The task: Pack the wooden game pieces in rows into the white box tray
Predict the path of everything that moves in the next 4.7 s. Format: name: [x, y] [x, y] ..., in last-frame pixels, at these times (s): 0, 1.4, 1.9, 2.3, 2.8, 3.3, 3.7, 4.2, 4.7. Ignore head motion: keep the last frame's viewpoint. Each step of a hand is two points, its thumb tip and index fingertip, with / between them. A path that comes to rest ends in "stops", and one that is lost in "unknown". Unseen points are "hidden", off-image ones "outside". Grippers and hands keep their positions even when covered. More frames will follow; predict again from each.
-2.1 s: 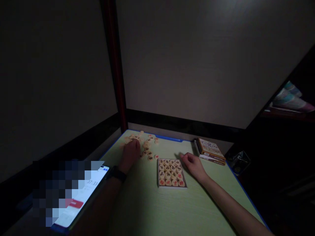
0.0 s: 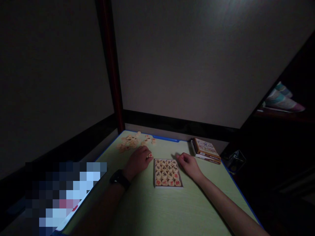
left hand: [151, 157]/[151, 157] [152, 158]/[152, 154] [152, 159]/[152, 156] [138, 141]/[139, 140] [141, 157]/[142, 155] [142, 159]/[143, 158] stops
right hand: [176, 155]/[181, 163] [176, 155]/[181, 163] [176, 155]/[181, 163] [176, 155]/[181, 163] [169, 140]/[172, 145] [155, 144]/[153, 144] [149, 153]/[145, 153] [150, 156]/[145, 156] [151, 155]/[148, 155]

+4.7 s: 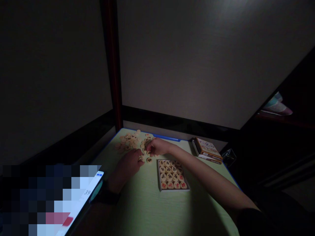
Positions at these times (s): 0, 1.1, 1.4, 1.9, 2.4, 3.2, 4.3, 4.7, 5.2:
round wooden piece, black character: hidden hidden hidden hidden hidden hidden [152, 142] [150, 144] [181, 170]
right hand: [153, 155]/[149, 155] [158, 152]/[153, 151] [154, 159]/[149, 155] [151, 164]/[147, 161] [149, 158]/[150, 156] [151, 141]/[146, 141] [152, 141]/[151, 142] [150, 146]/[150, 147] [181, 174]/[177, 171]

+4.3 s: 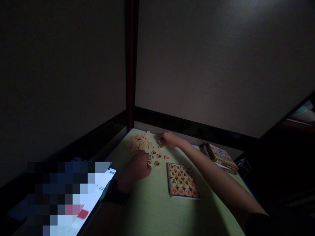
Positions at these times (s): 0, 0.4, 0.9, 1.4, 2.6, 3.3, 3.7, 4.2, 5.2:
round wooden piece, black character: [161, 144] [159, 146] [192, 176] [192, 181] [195, 192] stops
round wooden piece, black character: hidden hidden [154, 153] [154, 153] [154, 153] [154, 153] [154, 153] [153, 151] [189, 189]
right hand: [161, 143]/[160, 144] [160, 148]/[159, 149] [193, 180]/[188, 177] [195, 186]/[188, 182] [197, 198]/[193, 188] [198, 184]/[198, 184] [168, 157]/[162, 159] [154, 153]/[153, 153] [191, 195]/[188, 199]

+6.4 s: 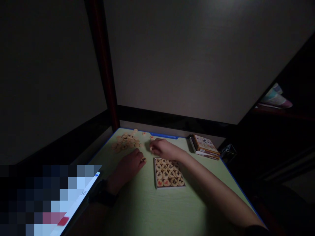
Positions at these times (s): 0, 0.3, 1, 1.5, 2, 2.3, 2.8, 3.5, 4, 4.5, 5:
printed game box lid: [205, 145] [205, 145] [205, 145] [205, 145] [205, 145] [205, 145] [205, 145] [202, 142] [205, 137] [179, 171] [178, 172]
round wooden piece, black character: [152, 149] [170, 172] [168, 182] [168, 182] [168, 182] [168, 182] [168, 182] [168, 182] [168, 182] hidden hidden
round wooden piece, black character: [144, 159] [144, 159] [153, 164] [161, 183] [163, 182] [163, 182] [163, 182] [163, 182] [163, 182] hidden hidden
left hand: [144, 161]/[142, 162] [144, 161]/[143, 161] [153, 166]/[151, 166] [159, 186]/[159, 183] [160, 188]/[154, 179] [160, 184]/[154, 180] [160, 185]/[157, 180] [163, 185]/[163, 180] [164, 181]/[161, 175] [165, 170]/[162, 178] [166, 173]/[162, 176]
right hand: [153, 152]/[150, 152] [170, 175]/[166, 172] [173, 173]/[172, 179] [178, 156]/[176, 159] [174, 159]/[170, 158] [175, 161]/[174, 162] [215, 141]/[219, 145] [209, 145]/[216, 154] [211, 140]/[216, 150] [189, 170]/[195, 183] [186, 175]/[190, 174]

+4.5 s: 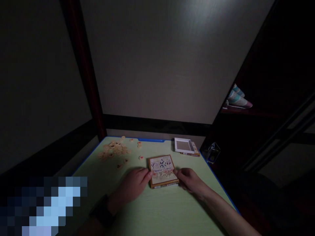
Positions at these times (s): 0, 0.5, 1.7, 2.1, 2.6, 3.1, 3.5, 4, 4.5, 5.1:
printed game box lid: [163, 170] [163, 172] [158, 149] [159, 144] stops
empty white box tray: [185, 146] [185, 146] [185, 146] [185, 146] [182, 144] [165, 159] [158, 169] [157, 172] stops
left hand: [151, 172]/[150, 180] [153, 175]/[149, 178] [149, 176]/[145, 187] [150, 178]/[147, 186] [151, 179]/[146, 187] [134, 162]/[132, 165] [125, 161]/[120, 161] [121, 158]/[120, 159] [112, 160]/[114, 157] [117, 159]/[121, 157]
right hand: [172, 169]/[179, 180] [172, 174]/[176, 173] [162, 158]/[160, 151] [162, 150]/[161, 146] [180, 152]/[179, 149] [162, 171]/[161, 171] [155, 180]/[153, 179] [163, 168]/[161, 170] [127, 155]/[121, 152] [125, 156]/[121, 154]

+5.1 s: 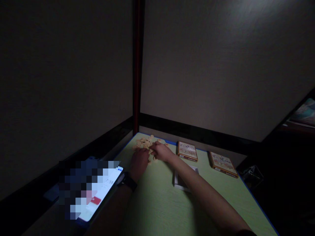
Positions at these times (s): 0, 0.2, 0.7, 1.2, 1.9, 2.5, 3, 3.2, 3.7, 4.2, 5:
round wooden piece, red character: hidden hidden hidden hidden [156, 153] [160, 160] stops
left hand: [147, 155]/[149, 154] [149, 155]/[150, 154] [146, 156]/[150, 155] [148, 156]/[150, 158] [147, 156]/[150, 156] [149, 156]/[152, 154] [149, 154]/[152, 155] [149, 157]/[152, 159] [149, 158]/[151, 156] [140, 152]/[142, 152] [146, 154]/[148, 152]
right hand: [153, 154]/[150, 151] [154, 153]/[153, 153] [154, 153]/[153, 154] [155, 152]/[155, 155] [160, 156]/[156, 156] [163, 161]/[158, 163] [170, 158]/[164, 156] [176, 155]/[170, 154] [176, 156]/[169, 155] [151, 149]/[148, 145] [157, 153]/[153, 151]

